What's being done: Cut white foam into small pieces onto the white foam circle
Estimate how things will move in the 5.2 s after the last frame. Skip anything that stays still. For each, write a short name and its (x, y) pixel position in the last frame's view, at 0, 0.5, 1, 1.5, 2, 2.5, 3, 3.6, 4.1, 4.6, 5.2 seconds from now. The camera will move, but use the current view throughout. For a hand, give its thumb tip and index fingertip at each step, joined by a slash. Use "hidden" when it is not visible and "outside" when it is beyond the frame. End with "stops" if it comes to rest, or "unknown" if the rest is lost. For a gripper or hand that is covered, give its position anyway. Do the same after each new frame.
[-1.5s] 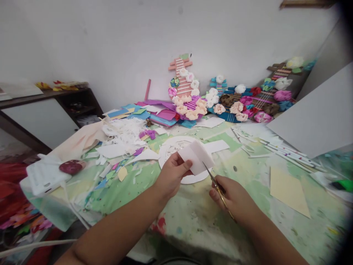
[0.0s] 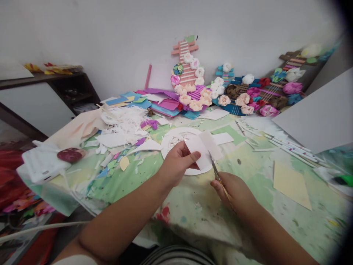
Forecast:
gold-handled scissors: (218, 177) (219, 177) (220, 176) (219, 176) (239, 164) (243, 161) (243, 164) (254, 168) (261, 162) (253, 166) (246, 161)
rectangular white foam sheet: (203, 150) (202, 151) (202, 150) (201, 149) (203, 150) (211, 162) (210, 164) (207, 170) (149, 154) (145, 153) (145, 153)
small white foam strip: hidden hidden hidden hidden hidden hidden hidden (221, 170) (249, 164) (224, 163) (221, 171)
left hand: (201, 153)/(197, 150) (201, 153)/(197, 149) (199, 152)/(197, 148) (198, 150)/(197, 148) (199, 150)/(197, 146) (211, 164)/(209, 159) (209, 164)/(211, 161) (209, 174)/(211, 174) (150, 154)/(147, 148) (229, 171)/(226, 167) (221, 175)/(221, 171)
right hand: (209, 180)/(218, 189) (210, 180)/(219, 188) (210, 180)/(222, 189) (211, 182)/(221, 190) (221, 167)/(225, 174) (220, 169)/(224, 169) (222, 171)/(226, 171) (226, 181)/(235, 177) (252, 168)/(250, 166) (225, 168)/(230, 165) (225, 171)/(223, 166)

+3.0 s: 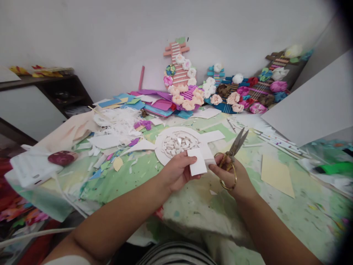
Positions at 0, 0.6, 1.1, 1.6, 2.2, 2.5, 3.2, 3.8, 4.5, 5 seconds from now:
gold-handled scissors: (230, 158) (238, 161) (243, 155) (238, 159) (232, 155) (230, 156) (219, 170) (219, 174) (216, 175) (218, 170)
rectangular white foam sheet: (200, 159) (196, 165) (143, 154) (137, 153) stops
small white foam strip: hidden (210, 165) (234, 157) (212, 158) (210, 165) (213, 169) (201, 151) (203, 157) (202, 157) (201, 154)
left hand: (198, 159)/(200, 156) (198, 168)/(199, 168) (143, 153)/(140, 147) (215, 164)/(214, 161) (209, 169)/(210, 165) (209, 172)/(217, 163) (199, 154)/(198, 153) stops
right hand: (211, 165)/(215, 166) (214, 174)/(223, 170) (236, 161)/(235, 159) (213, 162)/(219, 160) (214, 166)/(213, 161) (215, 166)/(215, 162) (213, 176)/(218, 179) (213, 181)/(217, 182) (211, 180)/(218, 188) (212, 175)/(222, 183)

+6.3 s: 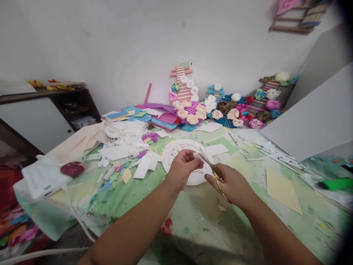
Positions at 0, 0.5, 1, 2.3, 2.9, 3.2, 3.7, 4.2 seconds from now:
gold-handled scissors: (214, 172) (209, 170) (211, 172) (207, 138) (197, 142) (196, 144) (201, 140) (211, 170)
small white foam strip: (199, 157) (194, 156) (196, 157) (193, 156) (189, 151) (187, 151) (184, 150) (187, 150)
left hand: (200, 159)/(196, 154) (198, 158)/(196, 158) (198, 158)/(197, 159) (190, 155)/(189, 153) (189, 151)/(190, 152) (188, 150)/(190, 151) (185, 148)/(186, 149) (189, 150)/(189, 150)
right hand: (208, 175)/(218, 179) (203, 172)/(215, 182) (204, 176)/(216, 185) (203, 145)/(206, 150) (197, 150)/(199, 152) (195, 150)/(197, 152) (195, 146)/(199, 149) (204, 173)/(213, 180)

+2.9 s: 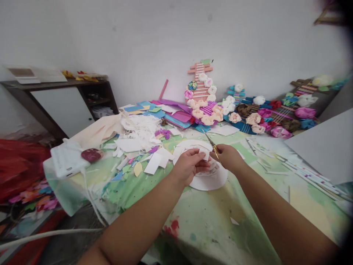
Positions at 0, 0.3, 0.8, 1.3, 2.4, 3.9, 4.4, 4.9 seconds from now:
gold-handled scissors: (213, 145) (211, 147) (217, 143) (227, 178) (225, 183) (241, 172) (242, 161) (217, 142)
small white foam strip: (205, 154) (203, 153) (199, 152) (203, 153) (212, 159) (209, 164) (212, 166) (209, 161)
left hand: (205, 154)/(206, 155) (204, 153)/(206, 154) (201, 151)/(202, 151) (205, 154)/(205, 153) (216, 162)/(217, 166) (214, 168)/(213, 170) (211, 174)/(210, 175) (212, 162)/(211, 162)
right hand: (212, 154)/(214, 156) (209, 153)/(211, 156) (210, 149)/(214, 153) (219, 180)/(228, 189) (219, 184)/(228, 194) (230, 171)/(235, 186) (223, 169)/(224, 165) (212, 152)/(212, 151)

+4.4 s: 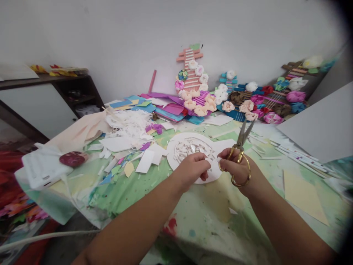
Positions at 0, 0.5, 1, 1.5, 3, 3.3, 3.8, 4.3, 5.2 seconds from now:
gold-handled scissors: (239, 151) (212, 133) (223, 167) (222, 170) (220, 178) (221, 178) (222, 179) (220, 180) (219, 180)
small white foam strip: (208, 158) (204, 154) (205, 151) (204, 150) (209, 154) stops
left hand: (207, 167)/(206, 169) (207, 154)/(206, 154) (205, 152)/(205, 149) (206, 151)/(202, 150) (210, 155)/(206, 157) (210, 156)/(206, 158) (211, 158)/(208, 160) (212, 157)/(208, 159) (209, 159)/(204, 160)
right hand: (219, 160)/(221, 156) (207, 144)/(207, 142) (218, 173)/(224, 178) (216, 177)/(227, 185) (214, 181)/(223, 192) (215, 182)/(225, 194) (215, 182)/(224, 194) (215, 184)/(222, 196) (213, 185)/(223, 199)

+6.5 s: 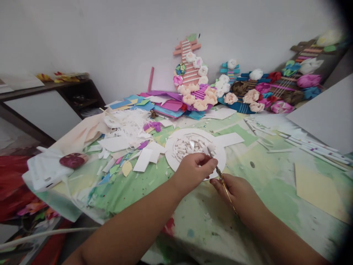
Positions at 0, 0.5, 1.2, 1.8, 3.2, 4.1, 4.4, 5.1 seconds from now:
gold-handled scissors: (221, 176) (221, 177) (222, 179) (219, 177) (218, 135) (199, 136) (218, 134) (216, 149)
rectangular white foam sheet: (146, 158) (146, 158) (146, 158) (146, 158) (146, 158) (146, 158) (150, 145) (148, 149)
small white foam strip: (212, 155) (205, 151) (210, 151) (205, 150) hidden hidden hidden hidden
left hand: (215, 160)/(214, 170) (208, 152)/(207, 164) (209, 153)/(206, 165) (206, 150)/(204, 162) (193, 150)/(190, 156) (188, 144)/(187, 146) (154, 142)/(152, 140) (153, 157)/(139, 140)
right hand: (212, 181)/(223, 193) (213, 180)/(224, 195) (213, 183)/(224, 195) (211, 181)/(221, 195) (209, 148)/(215, 148) (200, 147)/(203, 145) (211, 142)/(219, 148) (208, 157)/(214, 168)

